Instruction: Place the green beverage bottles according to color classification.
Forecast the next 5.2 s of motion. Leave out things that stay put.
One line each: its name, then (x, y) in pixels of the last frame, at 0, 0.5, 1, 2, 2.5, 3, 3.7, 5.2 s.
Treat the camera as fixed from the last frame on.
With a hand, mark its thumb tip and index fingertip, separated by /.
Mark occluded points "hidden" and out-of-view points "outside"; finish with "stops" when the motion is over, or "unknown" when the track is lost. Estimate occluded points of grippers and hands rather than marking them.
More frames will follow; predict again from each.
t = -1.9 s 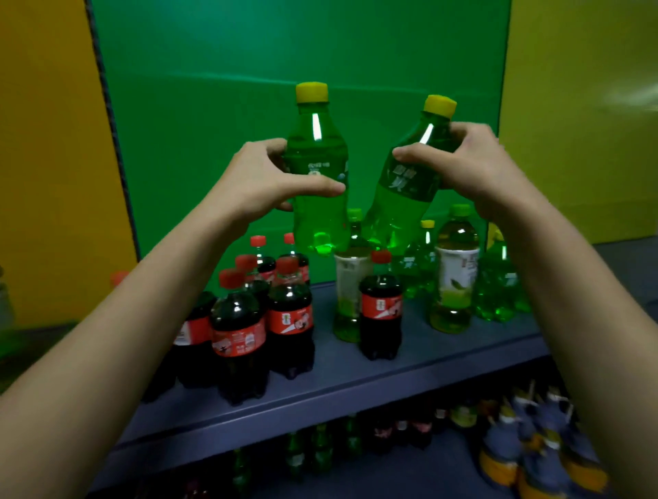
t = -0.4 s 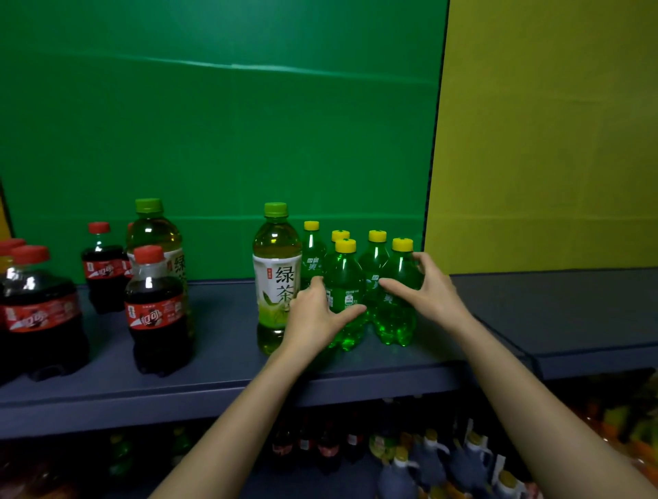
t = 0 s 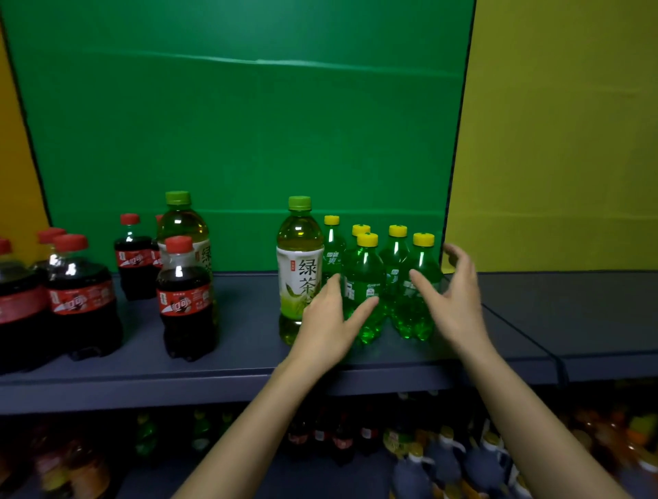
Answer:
green tea bottle with white label: (187, 245) (187, 245) (187, 245) outside outside hidden outside outside
green tea bottle with white label: (300, 270) (300, 270) (297, 270) (201, 158) outside outside outside outside
left hand: (375, 293)/(346, 270) (165, 236)/(158, 224) (193, 264)/(194, 250) outside outside unknown
right hand: (412, 267)/(444, 240) (291, 280)/(318, 236) (267, 290)/(303, 265) (156, 185)/(200, 158) outside outside outside outside

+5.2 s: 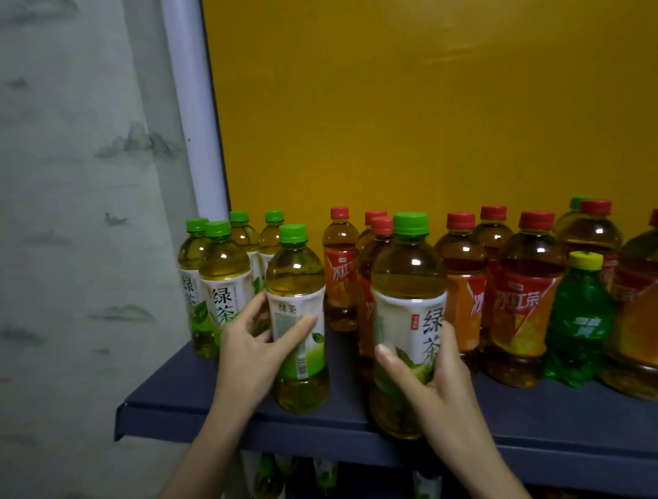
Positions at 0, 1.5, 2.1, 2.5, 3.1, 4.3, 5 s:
green tea bottle with white label: (297, 319) (276, 293) hidden hidden hidden hidden hidden
green tea bottle with white label: (408, 324) (322, 311) (322, 311) (322, 311) (322, 311) hidden hidden
small green soda bottle with yellow cap: (578, 319) (578, 319) (578, 319) (585, 308) (585, 311) outside hidden
left hand: (313, 324)/(297, 289) (328, 335)/(335, 328) (623, 362)/(608, 317) (608, 334)/(555, 293) (615, 333)/(554, 302) unknown
right hand: (373, 351)/(399, 310) (367, 347)/(371, 335) outside outside outside unknown

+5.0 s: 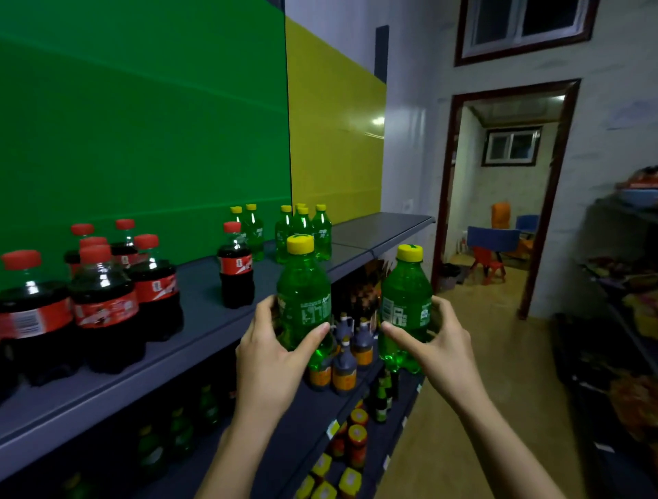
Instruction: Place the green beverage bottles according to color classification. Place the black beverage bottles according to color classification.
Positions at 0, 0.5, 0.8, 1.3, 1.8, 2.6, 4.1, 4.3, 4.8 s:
small green soda bottle with yellow cap: (304, 300) (319, 254) (306, 245) (292, 241) (307, 235) hidden hidden hidden hidden
small green soda bottle with yellow cap: (405, 309) (371, 250) (348, 237) (331, 234) (333, 233) hidden hidden hidden hidden
left hand: (329, 328)/(290, 293) (334, 267)/(301, 252) (318, 257)/(284, 248) (297, 252)/(268, 246) (295, 272)/(287, 271) outside unknown
right hand: (380, 328)/(416, 292) (359, 262)/(373, 244) (337, 247)/(349, 233) (320, 244)/(329, 233) (343, 260)/(343, 254) outside outside outside outside

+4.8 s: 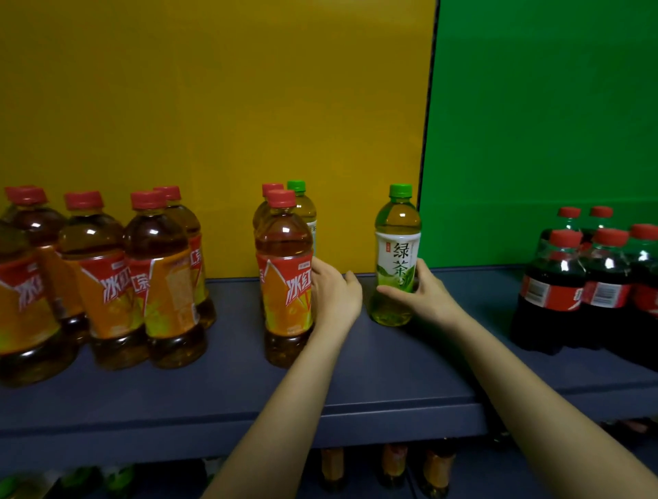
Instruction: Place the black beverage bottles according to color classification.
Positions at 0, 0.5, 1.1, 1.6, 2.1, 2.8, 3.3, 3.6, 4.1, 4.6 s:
green tea bottle with white label: (303, 226) (301, 231) (346, 250) (369, 282) outside outside outside outside outside outside
green tea bottle with white label: (396, 255) (408, 257) (434, 259) (458, 278) (172, 313) outside outside outside outside outside
left hand: (349, 269)/(299, 248) (331, 244)/(296, 240) (366, 265)/(331, 253) (396, 313)/(350, 289) outside outside outside outside outside outside
right hand: (377, 288)/(392, 260) (388, 286)/(409, 259) (409, 275)/(434, 265) (423, 315)/(427, 274) (82, 396)/(147, 306) outside outside outside outside outside

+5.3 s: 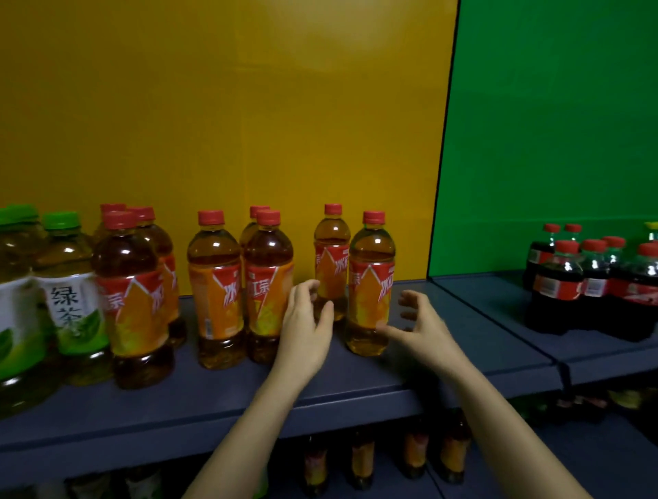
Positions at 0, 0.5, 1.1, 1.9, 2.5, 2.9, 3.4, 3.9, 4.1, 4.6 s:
iced tea bottle with red cap: (331, 259) (332, 261) (390, 258) (401, 247) stops
iced tea bottle with red cap: (370, 284) (394, 273) (430, 256) (438, 220) stops
iced tea bottle with red cap: (216, 290) (216, 290) (216, 290) (216, 290) (217, 286) (248, 294) (375, 284) (418, 270) stops
iced tea bottle with red cap: (267, 286) (267, 286) (267, 286) (267, 286) (270, 285) (320, 285) (438, 276) (456, 269) stops
left hand: (329, 299)/(322, 276) (351, 285)/(317, 271) (405, 287)/(375, 266) (395, 295)/(385, 294) (245, 317)/(191, 284) (272, 320)/(231, 287) (389, 311)/(363, 276) (427, 292)/(409, 261) (428, 291)/(405, 263) (342, 302)/(331, 290)
right hand: (372, 325)/(397, 291) (373, 311)/(384, 278) (418, 284)/(423, 268) (431, 270)/(441, 253) (252, 314)/(283, 275) (310, 315)/(324, 280) (431, 296)/(431, 268) (450, 286)/(450, 261) (451, 286)/(454, 260) (412, 284)/(419, 261)

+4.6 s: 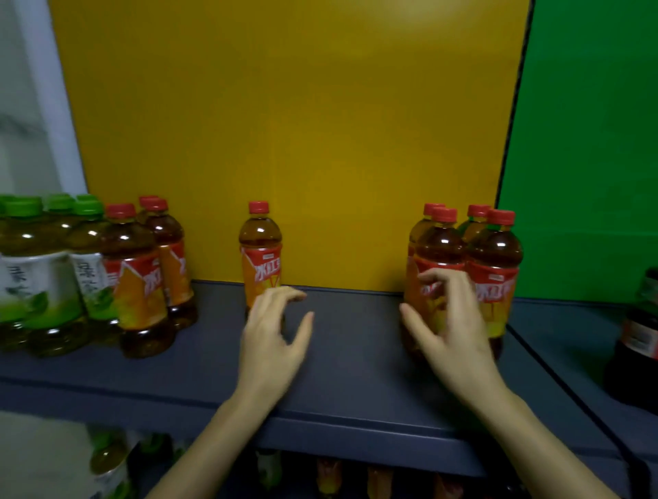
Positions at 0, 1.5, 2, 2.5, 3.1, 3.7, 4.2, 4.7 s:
iced tea bottle with red cap: (134, 281) (276, 243) (323, 257) (330, 262) (320, 258) stops
iced tea bottle with red cap: (261, 259) (354, 257) (363, 261) (372, 263) (342, 257) stops
iced tea bottle with red cap: (170, 264) (170, 264) (170, 264) (170, 264) (170, 264) (168, 264) (237, 271) (294, 283)
iced tea bottle with red cap: hidden (138, 239) (138, 239) (138, 239) (138, 239) (138, 239) (138, 239) (162, 250)
left hand: (313, 312)/(306, 296) (300, 279)/(276, 248) (342, 286)/(322, 261) (345, 295)/(331, 265) (248, 302)/(246, 298) (168, 331)/(157, 303) (191, 283)/(151, 268) (191, 276)/(156, 265)
right hand: (400, 304)/(415, 277) (333, 278)/(366, 258) (347, 282)/(378, 264) (349, 285)/(391, 268) (292, 321)/(304, 300) (148, 305)/(182, 275) (220, 302)/(254, 268) (268, 312)/(308, 272)

